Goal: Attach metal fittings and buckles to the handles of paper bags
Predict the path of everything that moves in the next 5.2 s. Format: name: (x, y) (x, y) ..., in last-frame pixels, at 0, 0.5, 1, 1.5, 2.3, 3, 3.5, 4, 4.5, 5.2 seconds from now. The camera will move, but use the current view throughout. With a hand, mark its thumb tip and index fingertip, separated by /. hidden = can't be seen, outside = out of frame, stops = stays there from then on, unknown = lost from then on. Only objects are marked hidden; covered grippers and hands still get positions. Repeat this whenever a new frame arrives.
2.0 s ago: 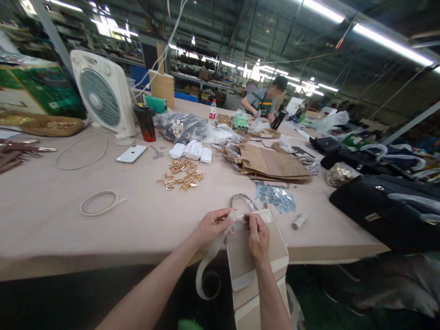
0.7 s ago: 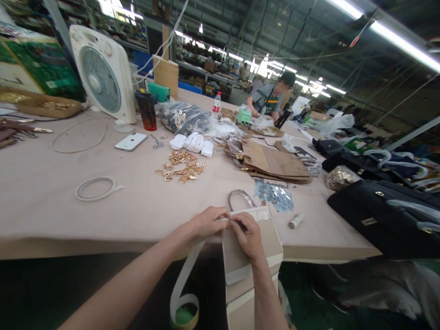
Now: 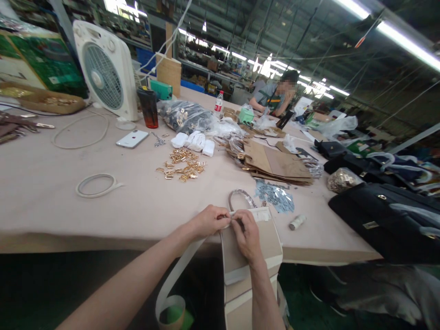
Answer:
roll of white tape: (172, 313) (193, 316) (192, 297) (188, 307) (190, 304) (191, 298) (189, 299) (177, 296) (172, 302) (171, 306)
left hand: (230, 222)/(229, 226) (230, 219)/(229, 224) (232, 218)/(232, 223) (232, 218)/(233, 223) (232, 218)/(232, 223) (232, 218)/(233, 222) (232, 218)/(234, 222) (232, 221)/(239, 216) (230, 227)/(236, 201) (232, 223)/(236, 222)

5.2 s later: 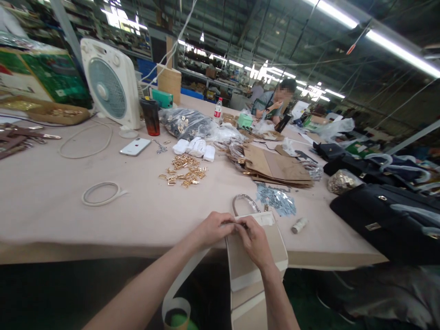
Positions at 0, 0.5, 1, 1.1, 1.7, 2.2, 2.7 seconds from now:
roll of white tape: (177, 313) (170, 309) (173, 311) (175, 311) (182, 321) (191, 320) (193, 321)
left hand: (234, 228)/(238, 227) (236, 230)/(232, 237) (235, 228)/(229, 236) (234, 228)/(229, 236) (232, 219)/(233, 226) (231, 216)/(233, 221) (230, 214)/(232, 218)
right hand: (239, 225)/(236, 226) (239, 229)/(238, 231) (238, 228)/(236, 228) (238, 228)/(236, 230) (254, 224)/(252, 224) (237, 226)/(235, 230) (236, 225)/(234, 228)

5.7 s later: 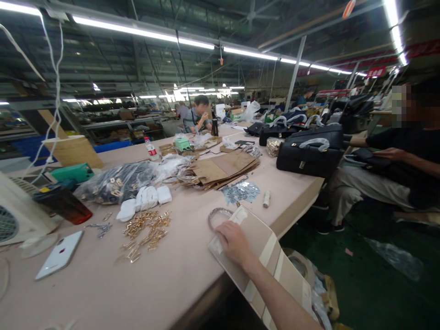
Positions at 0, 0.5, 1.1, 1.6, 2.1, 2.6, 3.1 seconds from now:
brown bag panel with handle and gold-tipped straps: (265, 266) (268, 267) (269, 270) (269, 266) (266, 261) (305, 269) (296, 261)
right hand: (219, 234)/(215, 233) (228, 265)/(232, 236) (247, 282)/(234, 251) (246, 283)/(234, 251) (251, 282)/(239, 256) (320, 247)/(310, 234) (312, 230)/(300, 224)

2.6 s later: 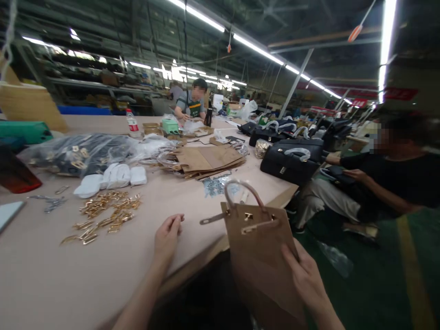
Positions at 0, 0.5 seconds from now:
brown bag panel with handle and gold-tipped straps: (265, 266) (259, 257)
left hand: (180, 217)/(182, 218) (189, 221)/(191, 222)
right hand: (283, 246)/(276, 234) (279, 230)/(270, 224)

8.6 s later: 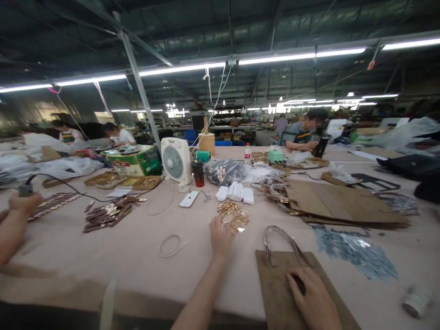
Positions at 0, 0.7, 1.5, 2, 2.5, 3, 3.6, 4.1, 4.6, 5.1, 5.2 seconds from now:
small gold metal fitting: hidden hidden (218, 209) (220, 210) (255, 237) (297, 267) (303, 267) (300, 271) stops
left hand: (228, 226)/(226, 216) (230, 216)/(233, 207) (221, 211)/(219, 207) (224, 210)/(223, 208) (263, 236)/(259, 228) (298, 272)/(293, 262) (300, 271)/(303, 266) (301, 274)/(299, 269) (302, 276)/(303, 271) stops

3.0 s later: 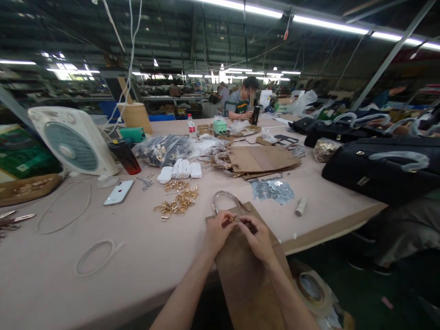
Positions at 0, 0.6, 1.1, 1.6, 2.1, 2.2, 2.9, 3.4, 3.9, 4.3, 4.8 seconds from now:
left hand: (236, 224)/(233, 217) (237, 222)/(239, 217) (238, 224)/(237, 221) (239, 226)/(240, 221) (238, 225)/(239, 223) (238, 226)/(240, 223) (238, 226)/(239, 218) (240, 228)/(242, 223) (239, 227)/(242, 221) (238, 226)/(243, 221) (230, 225)/(235, 212)
right hand: (241, 225)/(239, 220) (243, 222)/(241, 221) (244, 224)/(241, 224) (244, 224)/(242, 225) (245, 227)/(242, 228) (245, 228)/(242, 228) (246, 224)/(242, 221) (246, 224)/(241, 225) (251, 220)/(245, 218) (245, 221)/(236, 218) (237, 227)/(238, 217)

